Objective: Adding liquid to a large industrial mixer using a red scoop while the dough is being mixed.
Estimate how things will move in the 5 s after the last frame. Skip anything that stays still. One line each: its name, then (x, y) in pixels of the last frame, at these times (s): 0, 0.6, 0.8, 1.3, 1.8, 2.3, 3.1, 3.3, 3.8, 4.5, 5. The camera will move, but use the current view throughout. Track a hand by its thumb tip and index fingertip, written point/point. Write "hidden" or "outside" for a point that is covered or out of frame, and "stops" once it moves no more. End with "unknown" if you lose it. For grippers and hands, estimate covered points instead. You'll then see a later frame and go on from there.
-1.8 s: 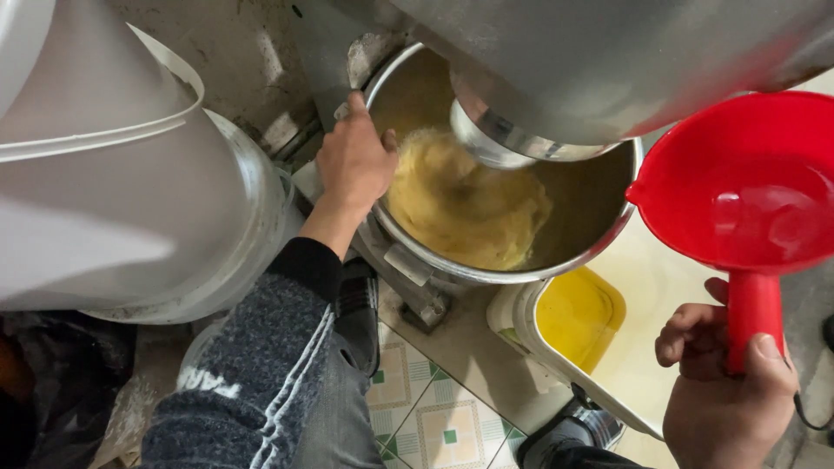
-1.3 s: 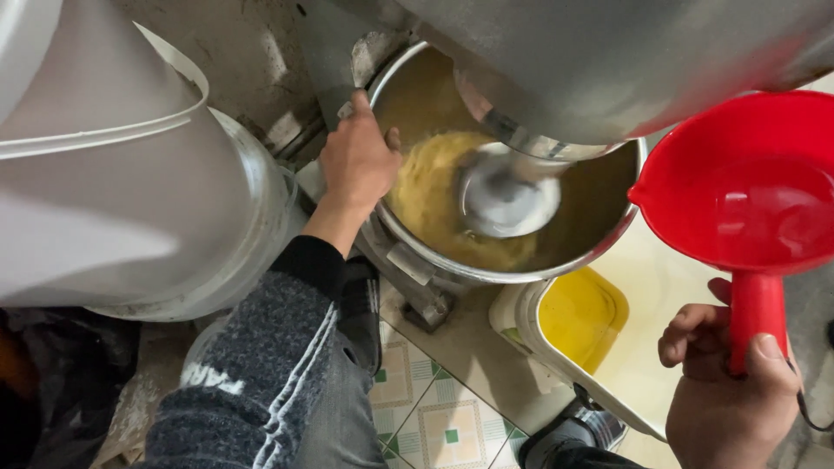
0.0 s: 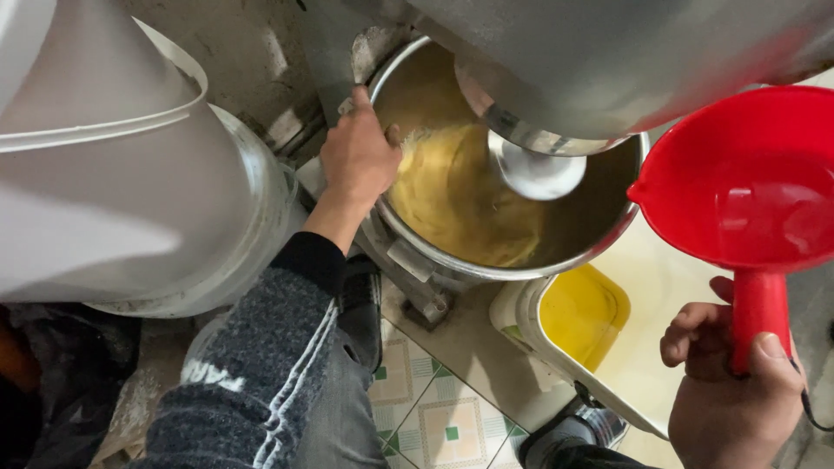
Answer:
right hand: (756, 345)/(715, 289) (757, 346)/(718, 289) (756, 345)/(717, 290) (729, 340)/(714, 287) (719, 339)/(711, 288) (719, 339)/(713, 287) (768, 349)/(725, 290) (770, 349)/(724, 288) (767, 349)/(724, 290) (756, 345)/(718, 288) (755, 348)/(719, 290)

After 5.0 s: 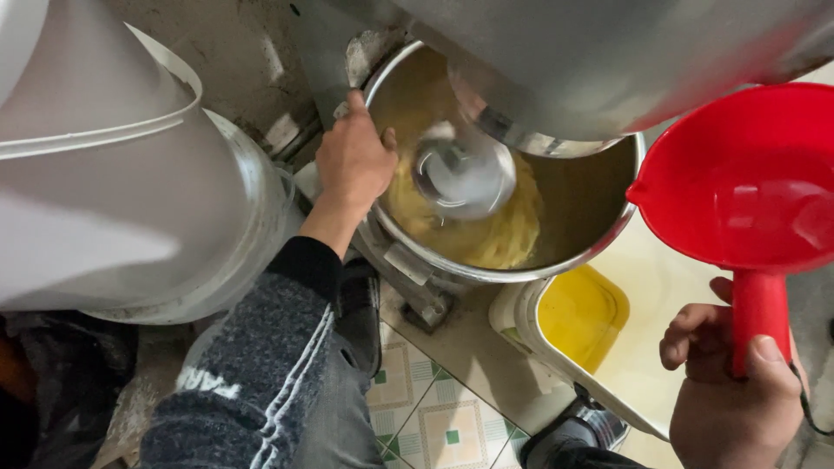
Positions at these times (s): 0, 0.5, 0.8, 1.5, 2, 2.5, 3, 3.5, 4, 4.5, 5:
red plastic scoop: (752, 194) (742, 193) (737, 192) (735, 190) (738, 190) (740, 189) (753, 193) stops
left hand: (390, 130)/(361, 107) (389, 131)/(361, 107) (390, 130)/(359, 105) (389, 130)/(362, 108) (390, 130)/(363, 110) (390, 130)/(361, 106) (389, 130)/(356, 96) (389, 131)/(360, 106) (390, 131)/(351, 92) (389, 130)/(360, 104) (389, 131)/(358, 102)
right hand: (751, 347)/(715, 290) (728, 341)/(709, 288) (718, 340)/(706, 288) (711, 336)/(706, 287) (713, 338)/(710, 289) (717, 341)/(713, 289) (765, 344)/(721, 288) stops

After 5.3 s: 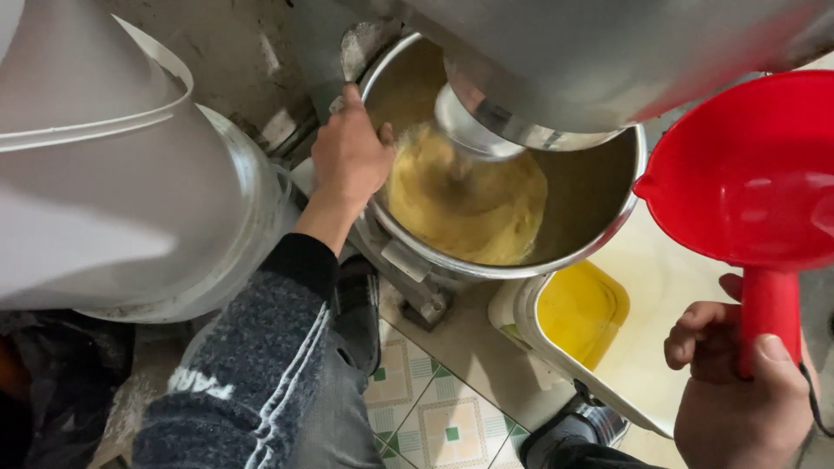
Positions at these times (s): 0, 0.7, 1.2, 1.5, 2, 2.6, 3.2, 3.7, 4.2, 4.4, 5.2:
red plastic scoop: (760, 188) (742, 185) (742, 183) (743, 184) (746, 183) (759, 188) (766, 189) (760, 189) (758, 188) (759, 188) (738, 186)
right hand: (760, 346)/(725, 288) (720, 340)/(713, 286) (717, 338)/(716, 287) (717, 335)/(716, 288) (718, 337)/(719, 289) (780, 349)/(726, 287) (782, 350)/(731, 289) (775, 347)/(727, 286) (768, 344)/(723, 284) (770, 345)/(725, 284) (722, 339)/(713, 283)

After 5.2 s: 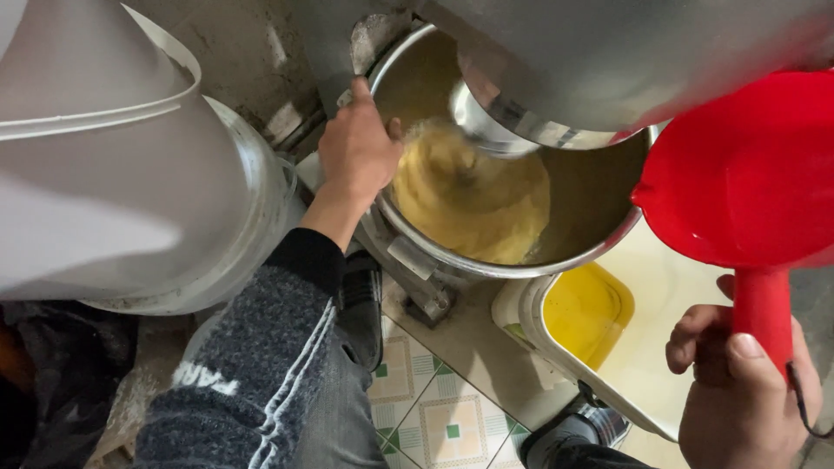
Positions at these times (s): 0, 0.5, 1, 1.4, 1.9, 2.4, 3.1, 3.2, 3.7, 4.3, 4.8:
right hand: (735, 344)/(725, 287) (721, 341)/(719, 289) (722, 340)/(721, 288) (722, 340)/(723, 289) (722, 341)/(726, 291) (766, 351)/(734, 286) (786, 354)/(739, 286) (786, 354)/(739, 287) (777, 352)/(733, 286) (722, 341)/(717, 287) (715, 341)/(715, 290)

